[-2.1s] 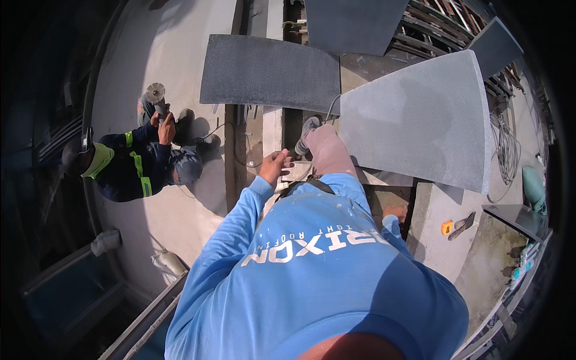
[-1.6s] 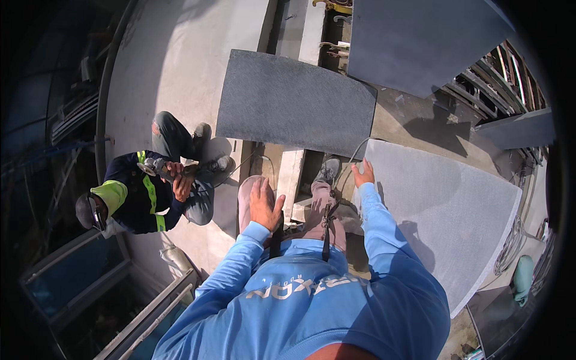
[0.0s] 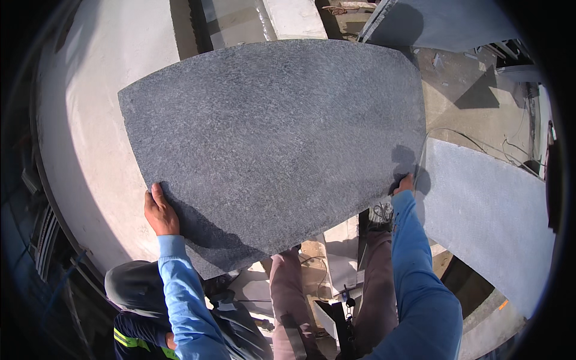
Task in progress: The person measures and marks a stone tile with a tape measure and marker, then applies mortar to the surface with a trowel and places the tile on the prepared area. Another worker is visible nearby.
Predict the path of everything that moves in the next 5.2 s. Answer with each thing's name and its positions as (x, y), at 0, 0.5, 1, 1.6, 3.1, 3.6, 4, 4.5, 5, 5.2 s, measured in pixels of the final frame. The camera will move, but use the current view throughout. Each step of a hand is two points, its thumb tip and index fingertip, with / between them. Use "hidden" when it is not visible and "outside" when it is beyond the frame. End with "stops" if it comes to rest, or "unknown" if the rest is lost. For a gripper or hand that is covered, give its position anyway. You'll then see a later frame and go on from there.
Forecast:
dark gray stone tile: (275, 144) (304, 136) (312, 135) (321, 143) (310, 135) (342, 128) stops
yellow tape measure: (503, 305) (503, 305) (503, 305) (503, 305) (503, 305) (503, 305) (503, 305) (503, 305) (508, 294) (507, 295)
left hand: (156, 181)/(160, 188) (173, 169)/(174, 184) (182, 159)/(180, 171) (172, 182)/(173, 194) (247, 209)/(229, 202) (315, 293)/(298, 282) (310, 300)/(302, 287) (305, 225)/(280, 217) (477, 304)/(478, 287) (477, 293)/(478, 273)
right hand: (415, 173)/(407, 178) (432, 179)/(421, 182) (434, 185)/(423, 180) (436, 192)/(424, 194) (413, 196)/(407, 203) (393, 271)/(395, 253) (526, 268)/(521, 261) (493, 318)/(489, 317) (507, 292)/(508, 292) (506, 293)/(507, 292)

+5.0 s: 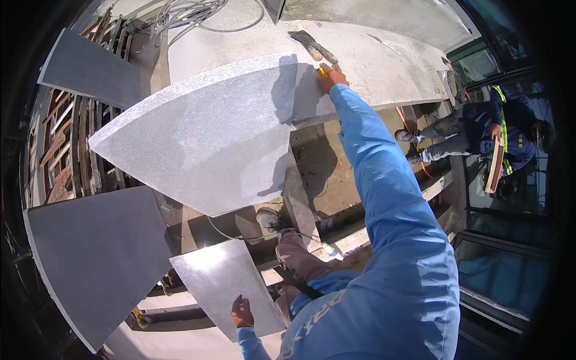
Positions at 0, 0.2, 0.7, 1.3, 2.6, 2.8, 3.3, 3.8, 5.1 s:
yellow tape measure: (322, 71) (324, 74) (287, 245) (265, 328) (323, 244) hidden hidden hidden (262, 331)
pointed metal marking blade: (384, 43) (384, 43) (384, 43) (384, 43) (384, 43) (384, 43) (381, 48) (378, 53) (253, 330)
left hand: (245, 300)/(240, 297) (237, 306)/(232, 304) (282, 237)/(281, 238) (253, 325)/(255, 320) (323, 242)/(322, 242) (323, 236)/(322, 241) (337, 245)/(330, 249) (313, 270)/(310, 270) outside
right hand: (319, 79)/(323, 65) (321, 80)/(323, 69) (292, 238)/(284, 235) (313, 256)/(312, 249) (394, 94)/(397, 88) (387, 71)/(390, 63) (375, 51)/(374, 50) (382, 61)/(386, 61) (266, 335)/(260, 323)

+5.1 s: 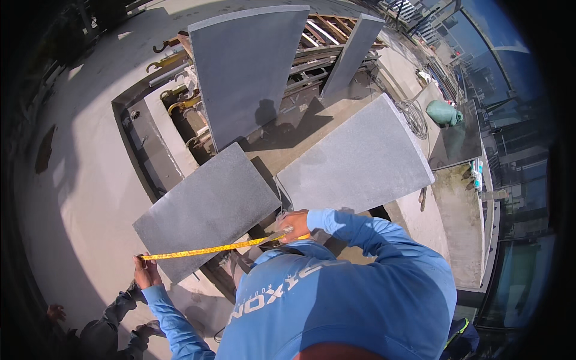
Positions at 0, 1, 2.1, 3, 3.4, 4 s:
yellow tape measure: (295, 235) (215, 168) (238, 151) (240, 154) (240, 152) (238, 149)
pointed metal marking blade: (281, 229) (205, 175) (226, 149) (229, 148) stops
left hand: (132, 257)/(138, 255) (226, 251)/(222, 252) (204, 180)/(198, 174) (202, 182)/(198, 175) (205, 183)/(200, 175) (220, 171)/(214, 162)
right hand: (285, 243)/(286, 235) (214, 169)/(215, 169) (231, 151)/(239, 144) (233, 153)/(241, 144) (233, 152)/(239, 140) (232, 147)/(234, 137)

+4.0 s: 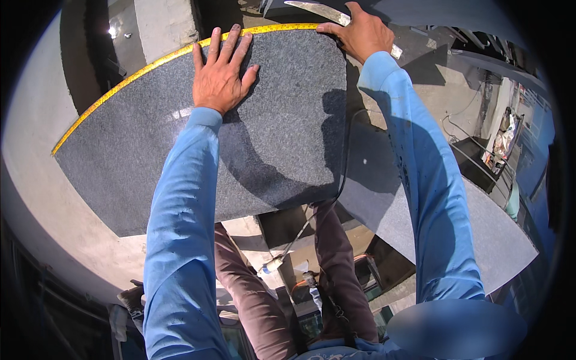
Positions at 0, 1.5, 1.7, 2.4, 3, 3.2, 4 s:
pointed metal marking blade: (331, 13) (275, 52) (271, 48) (289, 61) (277, 47) (276, 48) (331, 20)
right hand: (326, 21)/(344, 3) (278, 71)/(275, 55) (276, 65)/(272, 54) (304, 89)/(297, 65) (287, 67)/(278, 56) (286, 67)/(279, 57) (337, 50)/(347, 27)

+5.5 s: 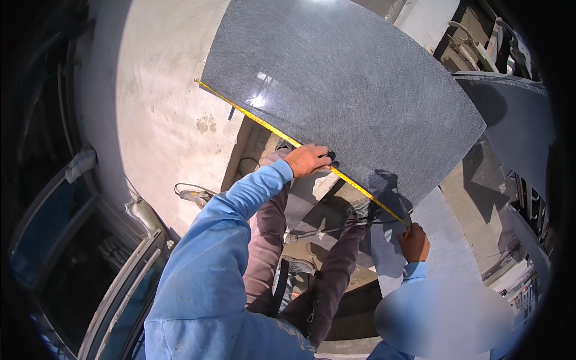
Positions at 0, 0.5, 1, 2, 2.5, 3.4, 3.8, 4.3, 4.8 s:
yellow tape measure: (407, 230) (404, 227) (404, 228) (412, 219) (413, 225) (403, 224) stops
pointed metal marking blade: (405, 216) (401, 212) (403, 213) (407, 204) (409, 210) (371, 205) stops
left hand: (326, 168)/(327, 162) (326, 168)/(327, 163) (333, 168)/(332, 163) (357, 174)/(358, 166) (358, 181)/(361, 168) (370, 186)/(369, 167) stops
right hand: (400, 236)/(412, 232) (396, 232)/(407, 226) (397, 231)/(407, 227) (408, 224)/(415, 217) (409, 228)/(415, 220) (353, 230)/(373, 213) stops

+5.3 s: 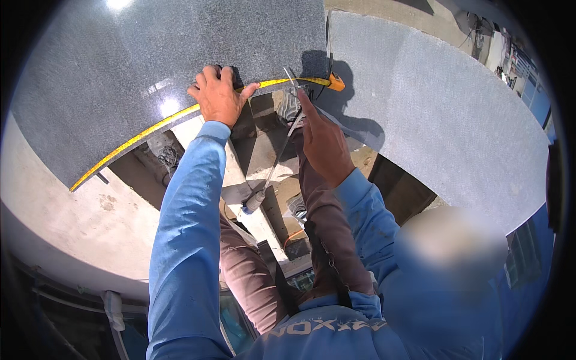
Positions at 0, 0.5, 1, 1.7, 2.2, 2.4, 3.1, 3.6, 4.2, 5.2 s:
yellow tape measure: (336, 83) (335, 83) (352, 141) (330, 309) (427, 230) (432, 217) (474, 224) (490, 214) (495, 218) (500, 228)
pointed metal marking blade: (293, 81) (334, 66) (344, 128) (347, 301) (427, 242) (433, 229) (494, 218) (499, 211) (503, 205) (504, 218)
left hand: (255, 86)/(229, 74) (256, 85)/(229, 73) (230, 160)/(218, 157) (186, 325)/(177, 314) (250, 220)/(231, 205) (249, 159)/(211, 139) (185, 324)/(168, 324) (336, 57)/(297, 54) unknown
right hand: (304, 132)/(302, 97) (329, 87)/(343, 69) (351, 152)/(355, 137) (331, 321)/(327, 300) (432, 235)/(425, 233) (439, 224)/(431, 221) (494, 221)/(492, 215) (497, 217)/(495, 215) (504, 207)/(501, 209) (506, 218)/(502, 221)

